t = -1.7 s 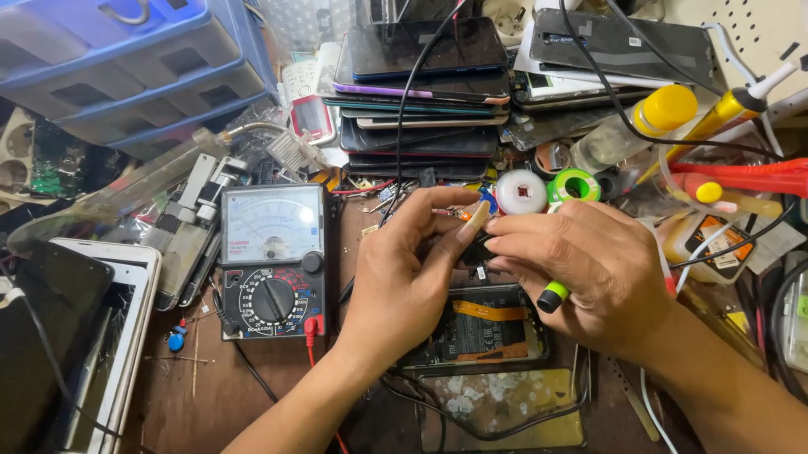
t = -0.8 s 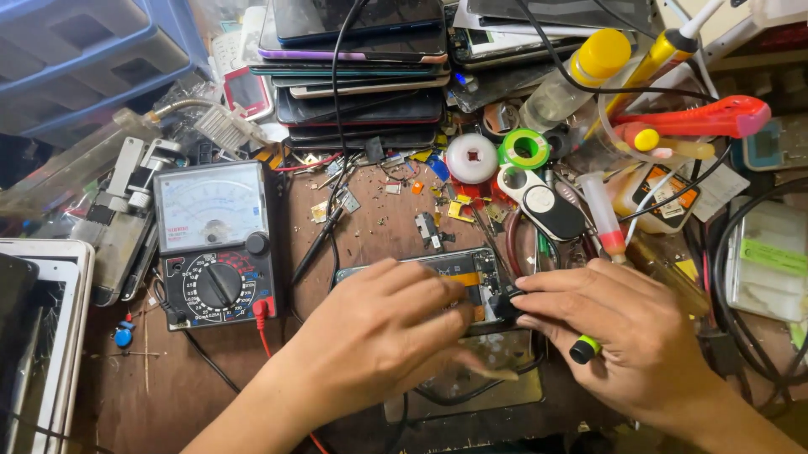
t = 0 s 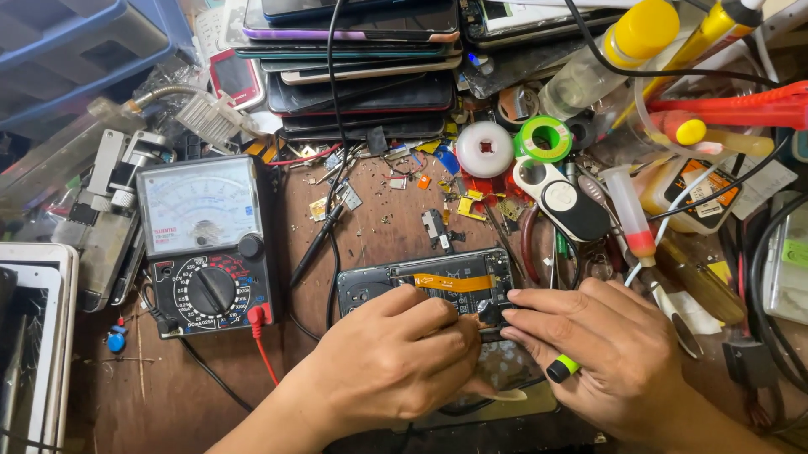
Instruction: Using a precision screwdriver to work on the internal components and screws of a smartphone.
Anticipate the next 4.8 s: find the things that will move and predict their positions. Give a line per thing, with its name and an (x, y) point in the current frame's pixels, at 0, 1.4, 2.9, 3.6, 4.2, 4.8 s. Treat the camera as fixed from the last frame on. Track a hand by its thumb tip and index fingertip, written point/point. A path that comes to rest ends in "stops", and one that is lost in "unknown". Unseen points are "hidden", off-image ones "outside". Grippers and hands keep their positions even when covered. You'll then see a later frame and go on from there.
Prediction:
lime green precision screwdriver: (564, 367) (546, 389) (698, 389) (750, 401) (559, 266) (476, 244)
left hand: (504, 377)/(469, 342) (486, 343)/(475, 331) (493, 352)/(500, 326) (494, 354)/(494, 331) (473, 367)/(455, 335) (244, 276)/(298, 294)
right hand: (509, 327)/(506, 314) (501, 343)/(524, 330) (613, 336)/(592, 301) (684, 368)/(612, 311) (503, 247)/(486, 236) (436, 252)/(416, 219)

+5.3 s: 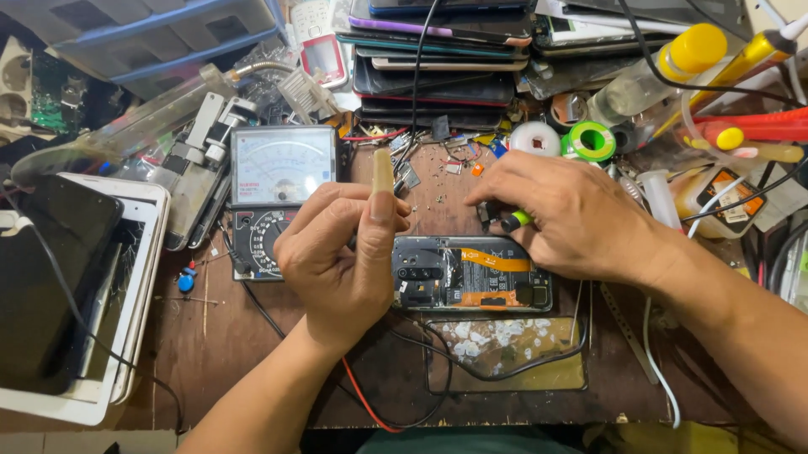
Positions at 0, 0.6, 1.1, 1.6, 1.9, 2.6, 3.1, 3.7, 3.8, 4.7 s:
lime green precision screwdriver: (518, 219) (616, 208) (601, 231) (607, 214) (608, 201) (573, 284) (578, 270) (583, 255) (602, 239) (589, 261)
small gray phone cover bracket: (486, 212) (513, 218) (509, 235) (511, 208) (521, 189) (504, 210) (497, 223) (532, 181) (539, 172) (540, 264)
left hand: (381, 196)/(403, 229) (477, 231)/(476, 195) (508, 251)/(492, 245) (478, 219)/(494, 204) (470, 210)/(486, 195) (455, 184)/(476, 198) (477, 206)/(468, 232) (470, 220)/(486, 179) (479, 224)/(503, 188) (522, 316)/(526, 269)
right hand: (529, 217)/(474, 197) (542, 212)/(529, 210) (525, 233)/(522, 221) (529, 202)/(529, 196) (537, 187)/(538, 183) (545, 221)/(523, 221) (528, 250)/(512, 238) (562, 195)/(544, 192) (560, 199)/(556, 179) (616, 267)/(549, 252)

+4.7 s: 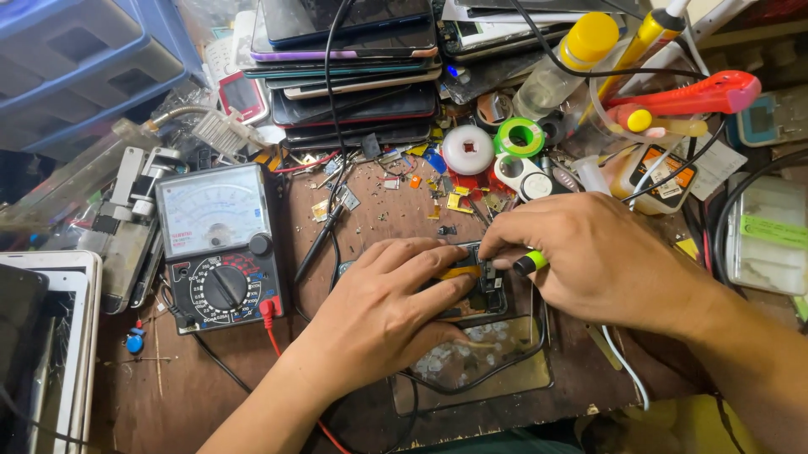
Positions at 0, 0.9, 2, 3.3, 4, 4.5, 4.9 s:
lime green precision screwdriver: (532, 261) (525, 251) (524, 266) (560, 311) (544, 321) (545, 333) (553, 334)
right hand: (558, 263)/(492, 258) (552, 255)/(496, 254) (545, 267)/(484, 250) (508, 289)/(498, 263) (510, 293)/(508, 287) (504, 303)/(508, 297) (509, 310)/(512, 296)

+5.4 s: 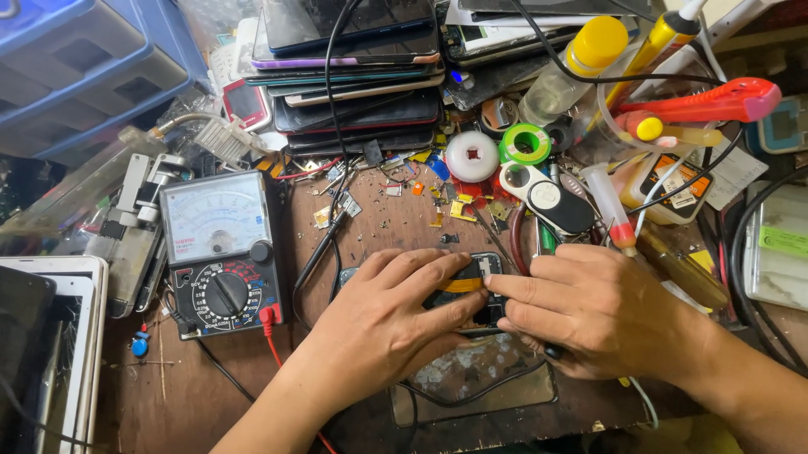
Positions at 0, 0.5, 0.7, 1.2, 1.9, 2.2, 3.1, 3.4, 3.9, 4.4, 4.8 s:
lime green precision screwdriver: (553, 349) (671, 333) (632, 328) (563, 319) (547, 328) (584, 333) (490, 207) (462, 213) (456, 217) (475, 209) (523, 216)
left hand: (467, 338)/(481, 295) (473, 358)/(473, 292) (461, 340)/(448, 279) (481, 347)/(485, 294) (482, 337)/(484, 289) (479, 342)/(483, 293) (190, 256)/(290, 251) (220, 253)/(309, 253) (266, 245)/(336, 254) (339, 228)/(339, 221) (411, 248)/(386, 241)
right hand: (504, 327)/(509, 310) (607, 304)/(577, 287) (700, 298)/(619, 292) (516, 293)/(522, 287) (509, 299)/(514, 292) (538, 299)/(545, 289) (451, 218)/(458, 201) (438, 224)/(446, 208) (433, 229)/(442, 207) (451, 220)/(463, 198) (497, 216)/(537, 194)

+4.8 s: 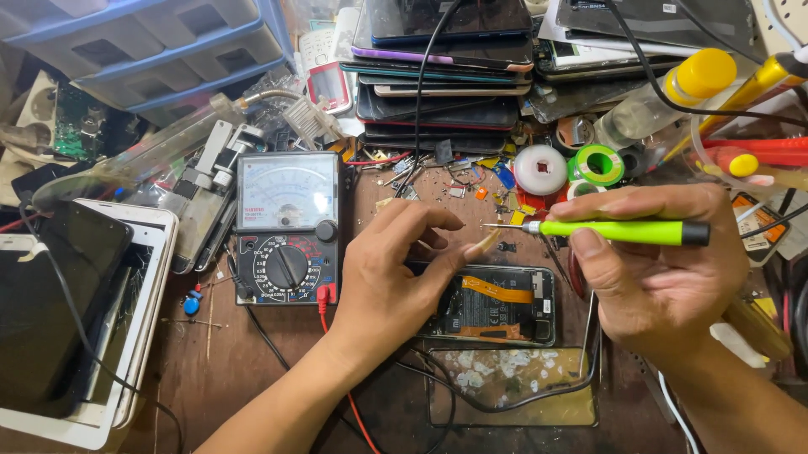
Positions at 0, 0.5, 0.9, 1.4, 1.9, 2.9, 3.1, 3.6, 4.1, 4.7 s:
lime green precision screwdriver: (606, 231) (593, 247) (588, 251) (588, 251) (581, 254) (632, 241) (679, 234) (636, 244) (612, 251) (610, 253)
left hand: (478, 247)/(455, 237) (482, 248)/(465, 249) (478, 248)/(462, 250) (472, 247)/(460, 254) (471, 250)/(467, 256) (498, 270)/(491, 241) (541, 346)/(536, 289) (541, 382)/(550, 294) (548, 384)/(552, 295) (547, 386)/(557, 291)
right hand: (577, 227)/(625, 211) (565, 251)/(601, 228) (558, 254)/(595, 231) (560, 253)/(597, 231) (545, 256)/(583, 222) (575, 229)/(703, 190) (621, 223)/(766, 183) (593, 260)/(661, 209) (573, 266)/(627, 223) (566, 285)/(629, 215)

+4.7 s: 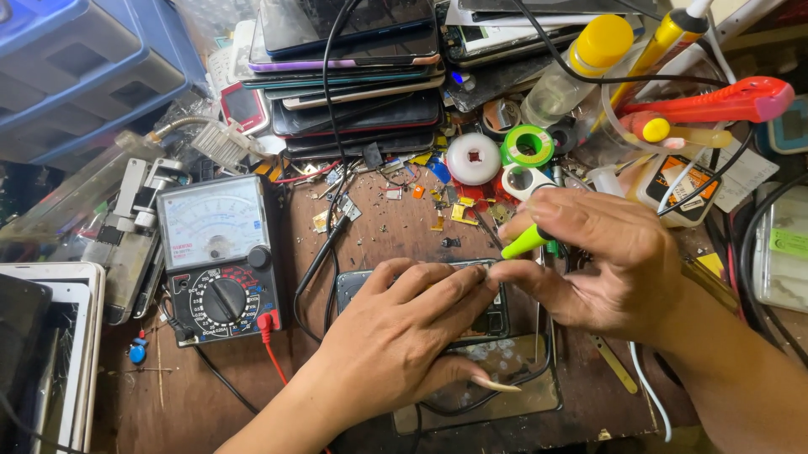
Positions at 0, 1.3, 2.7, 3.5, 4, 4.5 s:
lime green precision screwdriver: (525, 242) (524, 251) (510, 254) (514, 229) (462, 231) (444, 242)
left hand: (494, 381)/(496, 282) (488, 358)/(489, 292) (487, 357)/(489, 292) (486, 367)/(490, 289) (491, 400)/(442, 351) (517, 445)/(431, 411)
right hand: (495, 279)/(529, 203) (513, 272)/(560, 242) (522, 258)/(538, 242) (503, 250)/(533, 203) (473, 249)/(482, 222) (455, 259)/(457, 239)

